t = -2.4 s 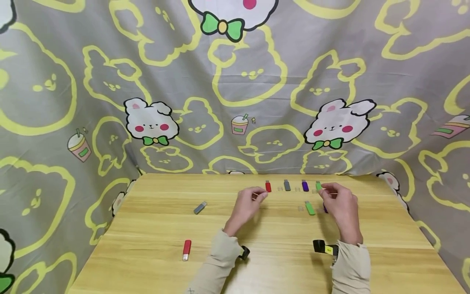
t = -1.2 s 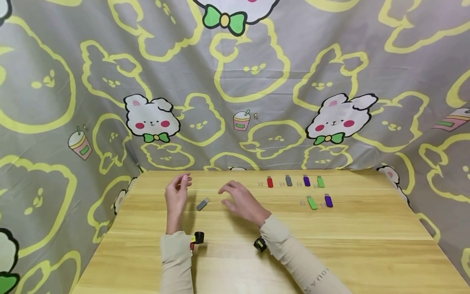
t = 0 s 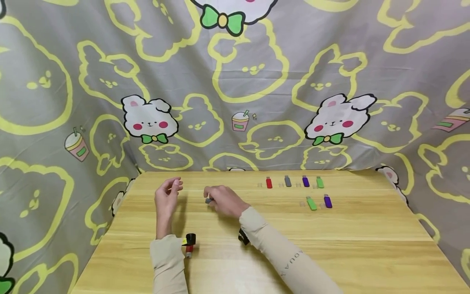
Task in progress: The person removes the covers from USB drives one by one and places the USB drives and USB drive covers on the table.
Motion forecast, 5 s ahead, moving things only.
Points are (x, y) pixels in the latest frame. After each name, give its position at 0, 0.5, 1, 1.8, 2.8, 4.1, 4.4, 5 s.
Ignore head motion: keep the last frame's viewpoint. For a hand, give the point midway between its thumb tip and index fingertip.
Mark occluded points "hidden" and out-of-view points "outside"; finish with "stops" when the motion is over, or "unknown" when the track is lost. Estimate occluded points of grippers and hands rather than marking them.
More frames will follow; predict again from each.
gray USB drive: (209, 200) (231, 191) (257, 191) (256, 192) (256, 194) (256, 195) (270, 191) (293, 193)
clear USB cover: hidden hidden (256, 200) (250, 192) (251, 192) (250, 193) (235, 186) (244, 191)
left hand: (178, 179) (202, 178) (234, 184) (252, 193) (254, 193) (252, 194) (236, 186) (244, 191)
right hand: (207, 203) (226, 194) (254, 192) (259, 192) (257, 195) (259, 198) (272, 192) (295, 193)

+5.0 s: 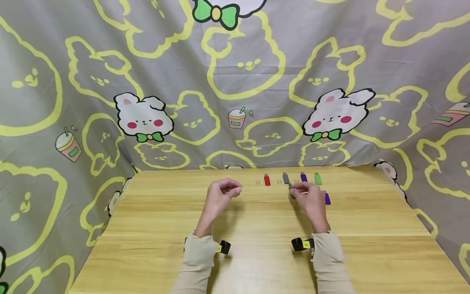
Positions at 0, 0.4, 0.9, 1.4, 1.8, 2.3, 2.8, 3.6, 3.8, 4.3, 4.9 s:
gray USB drive: (292, 190) (288, 198) (289, 196) (292, 200) stops
clear USB cover: (241, 189) (247, 192) (255, 197) (276, 196) (284, 198) stops
left hand: (241, 189) (248, 193) (256, 197) (275, 197) (284, 198) (285, 198) (270, 190) (196, 174) (183, 174) (154, 186) (144, 193)
right hand: (293, 190) (290, 198) (292, 199) (307, 185) (321, 182) (322, 183) (314, 182) (286, 184) (270, 187) (210, 222) (182, 253)

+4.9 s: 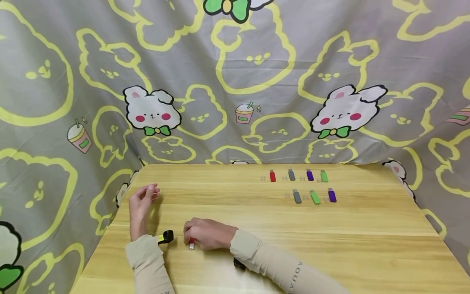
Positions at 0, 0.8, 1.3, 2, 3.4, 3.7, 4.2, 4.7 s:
red USB drive: (192, 241) (209, 230) (238, 198) (252, 188) (267, 184) (282, 179) (275, 191) (275, 194)
clear USB cover: (192, 247) (203, 233) (230, 198) (245, 186) (232, 180) (234, 181) (242, 189) (247, 194)
left hand: (151, 186) (168, 180) (205, 174) (242, 184) (232, 181) (233, 182) (242, 189) (247, 194)
right hand: (188, 245) (204, 236) (231, 203) (251, 189) (268, 185) (281, 182) (275, 193) (275, 195)

